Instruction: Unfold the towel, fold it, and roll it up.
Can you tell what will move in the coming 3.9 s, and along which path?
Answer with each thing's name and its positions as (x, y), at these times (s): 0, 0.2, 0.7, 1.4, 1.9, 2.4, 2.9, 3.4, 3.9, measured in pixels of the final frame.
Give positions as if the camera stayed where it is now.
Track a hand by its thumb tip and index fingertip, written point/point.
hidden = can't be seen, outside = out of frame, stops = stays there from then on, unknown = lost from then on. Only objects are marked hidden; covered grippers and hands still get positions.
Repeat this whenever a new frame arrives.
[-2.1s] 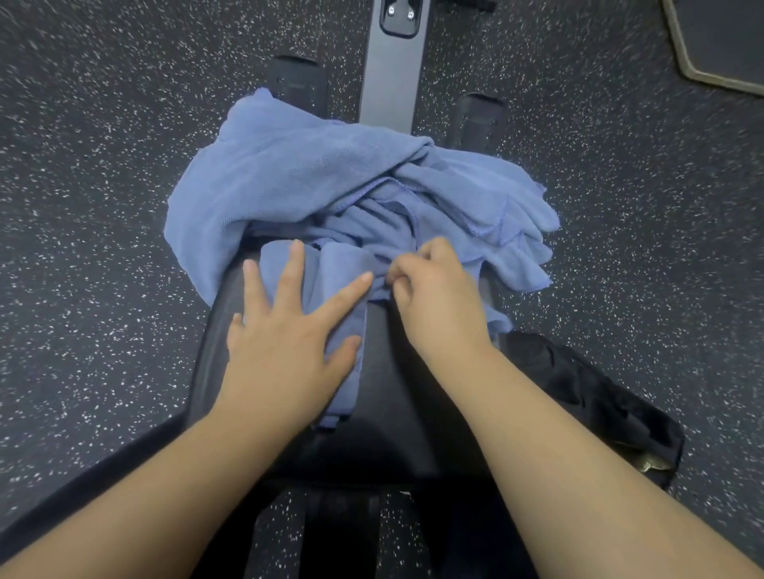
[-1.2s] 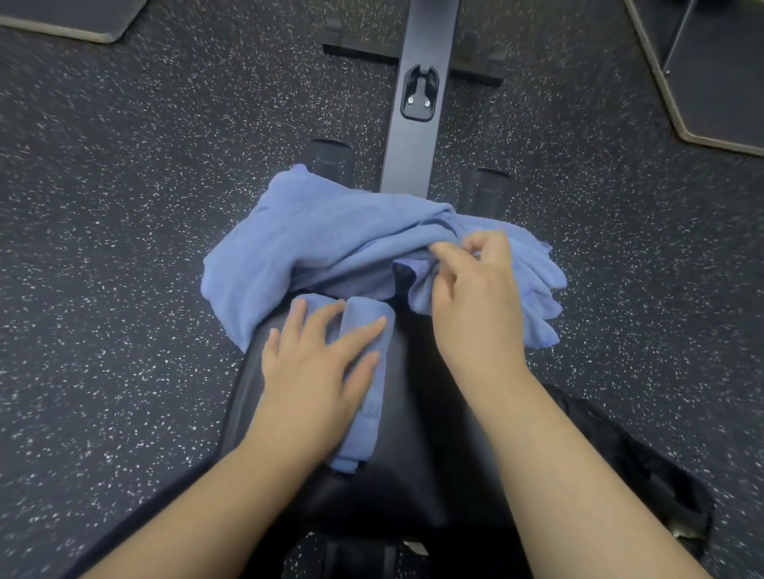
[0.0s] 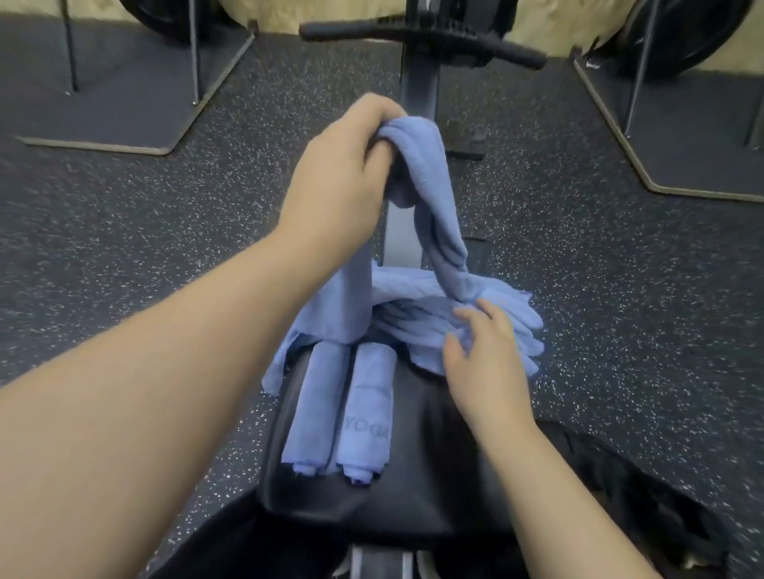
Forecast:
blue microfiber towel: (412, 191) (459, 207) hidden hidden hidden hidden hidden hidden hidden
left hand: (383, 138)/(411, 133) (430, 134)/(471, 129) unknown
right hand: (450, 330)/(452, 305) (443, 311)/(449, 261) unknown

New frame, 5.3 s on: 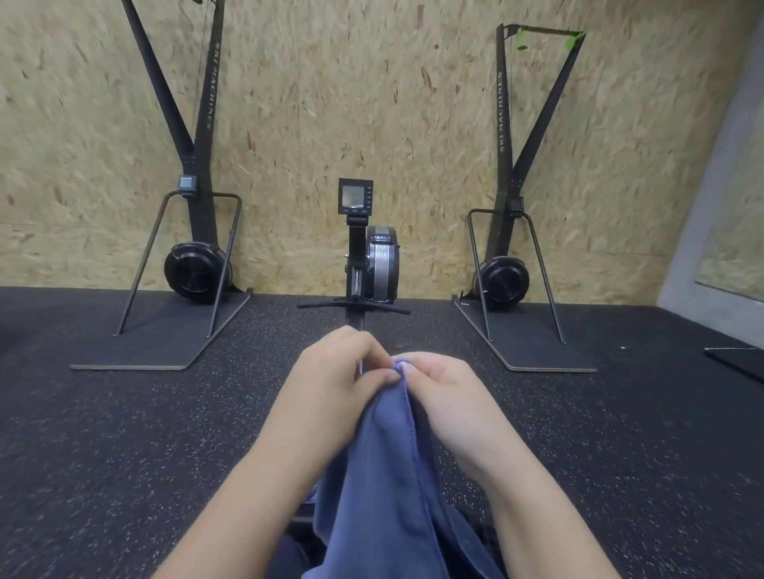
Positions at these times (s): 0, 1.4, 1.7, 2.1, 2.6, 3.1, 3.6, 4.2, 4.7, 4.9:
blue microfiber towel: (388, 478) (420, 413) (394, 426) (398, 429) (385, 456) (399, 458) (390, 474) (393, 474) (421, 445) (436, 439)
left hand: (394, 373)/(392, 375) (317, 333)/(318, 314) (305, 336)/(306, 338) (306, 333)/(288, 349) (294, 312)/(294, 326) (362, 351)/(386, 347) (409, 347)/(400, 349) (414, 336)/(385, 341) (383, 385)/(380, 353) (366, 388)/(362, 335)
right hand: (396, 364)/(372, 374) (527, 323)/(520, 331) (518, 332)/(504, 336) (521, 339)/(509, 337) (489, 330)/(487, 353) (425, 328)/(408, 338) (406, 333)/(382, 342) (405, 337)/(382, 342) (449, 310)/(436, 309) (456, 308)/(443, 311)

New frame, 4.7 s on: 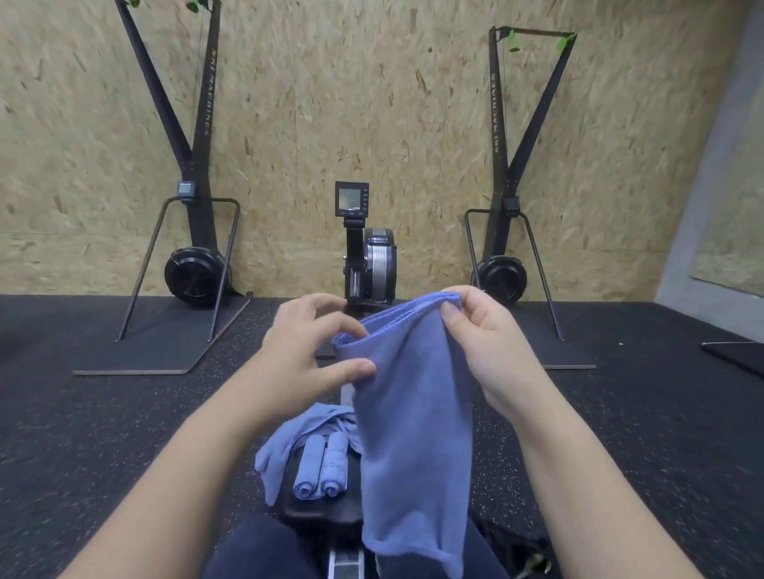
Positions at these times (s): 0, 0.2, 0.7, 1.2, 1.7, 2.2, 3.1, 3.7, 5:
blue microfiber towel: (412, 430) (426, 425) (378, 421) (361, 437) (356, 449) (370, 476) (374, 467) (374, 465) (372, 451)
left hand: (375, 374)/(373, 345) (360, 378)/(356, 330) (340, 344)/(325, 335) (328, 375)/(313, 374) (327, 419)/(335, 409) (348, 464)/(360, 446) (356, 432)/(361, 429) (357, 420)/(360, 421) (343, 465)/(342, 446)
right hand: (437, 304)/(424, 304) (444, 302)/(431, 305) (440, 311)/(431, 318) (411, 355)/(408, 358) (393, 416)/(386, 409) (404, 460)/(395, 449) (400, 437)/(394, 433) (390, 437)/(395, 428) (392, 485)/(388, 486)

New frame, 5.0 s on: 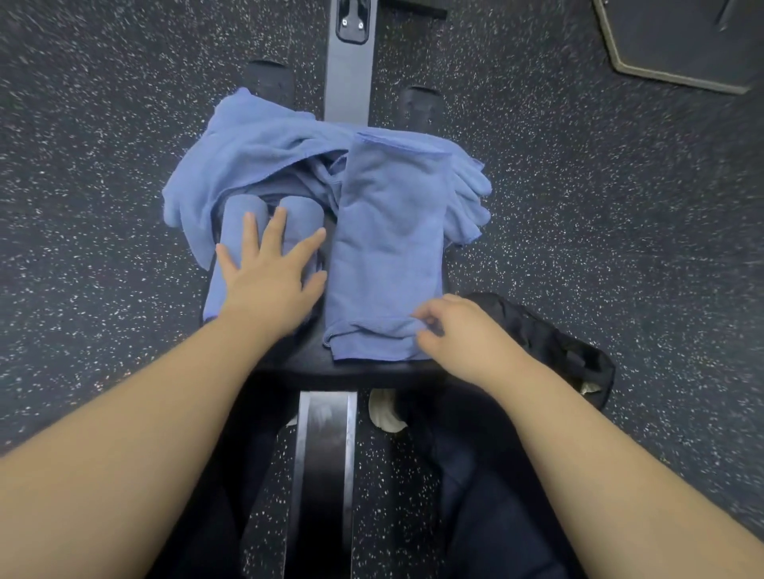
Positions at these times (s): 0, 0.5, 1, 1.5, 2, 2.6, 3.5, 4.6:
left hand: (324, 270)/(322, 227) (329, 372)/(335, 347) (336, 361)/(344, 347) (322, 358)/(338, 345) (333, 355)/(338, 339) (349, 354)/(371, 337) (340, 363)/(342, 335) (359, 337)/(345, 342)
right hand: (422, 328)/(411, 318) (412, 348)/(406, 332) (408, 355)/(403, 341) (446, 330)/(448, 332) (415, 367)/(429, 339) (392, 358)/(396, 338) (420, 326)/(424, 320) (420, 337)/(418, 339)

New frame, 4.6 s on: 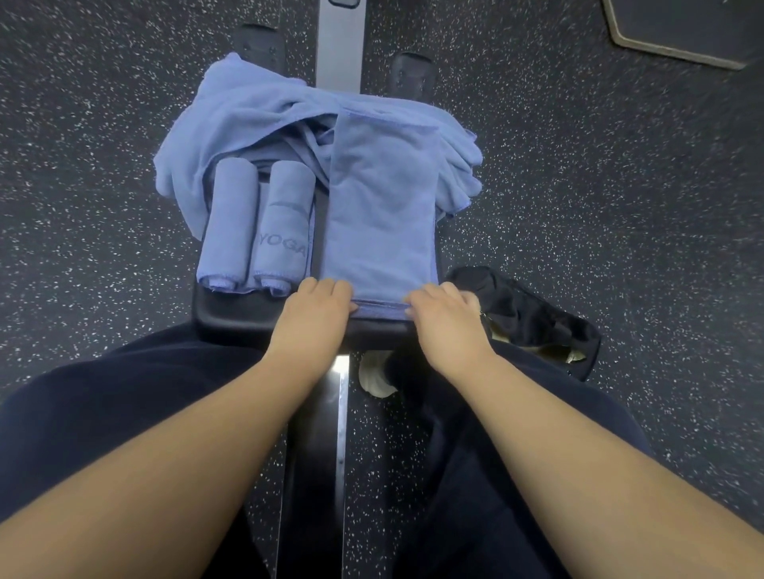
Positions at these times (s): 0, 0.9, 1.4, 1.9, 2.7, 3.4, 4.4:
left hand: (350, 299)/(337, 305) (342, 324)/(343, 299) (332, 308)/(343, 298) (332, 303)/(350, 291) (344, 315)/(351, 287) (345, 293)/(366, 279) (356, 283)/(369, 249)
right hand: (409, 299)/(407, 303) (414, 332)/(415, 317) (431, 299)/(416, 300) (427, 316)/(422, 306) (415, 298)/(407, 297) (405, 281)/(397, 276) (399, 278)/(393, 272)

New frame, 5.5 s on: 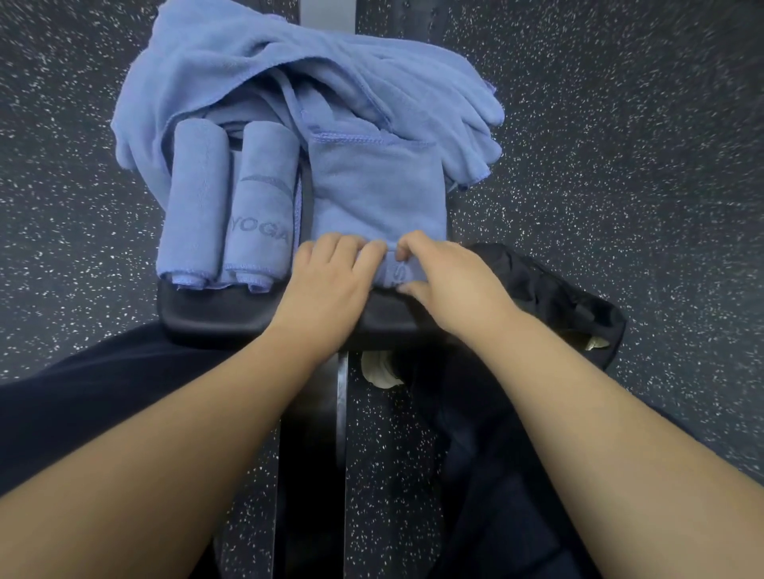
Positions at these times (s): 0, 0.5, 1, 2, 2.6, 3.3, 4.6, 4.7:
blue microfiber towel: (377, 221) (387, 230) (387, 225) (383, 233) (382, 232) (370, 241) (323, 211) (321, 211)
left hand: (359, 276)/(370, 247) (364, 284)/(360, 268) (351, 281)/(374, 247) (368, 283)/(363, 236) (358, 301)/(379, 228) (341, 312)/(367, 237) (280, 205)/(271, 155) (307, 216)/(284, 156)
right hand: (398, 280)/(399, 252) (395, 279)/(403, 258) (416, 246)/(407, 243) (389, 254)/(396, 235) (402, 244)/(403, 245) (378, 266)/(398, 265) (302, 212)/(335, 199) (305, 211)/(334, 199)

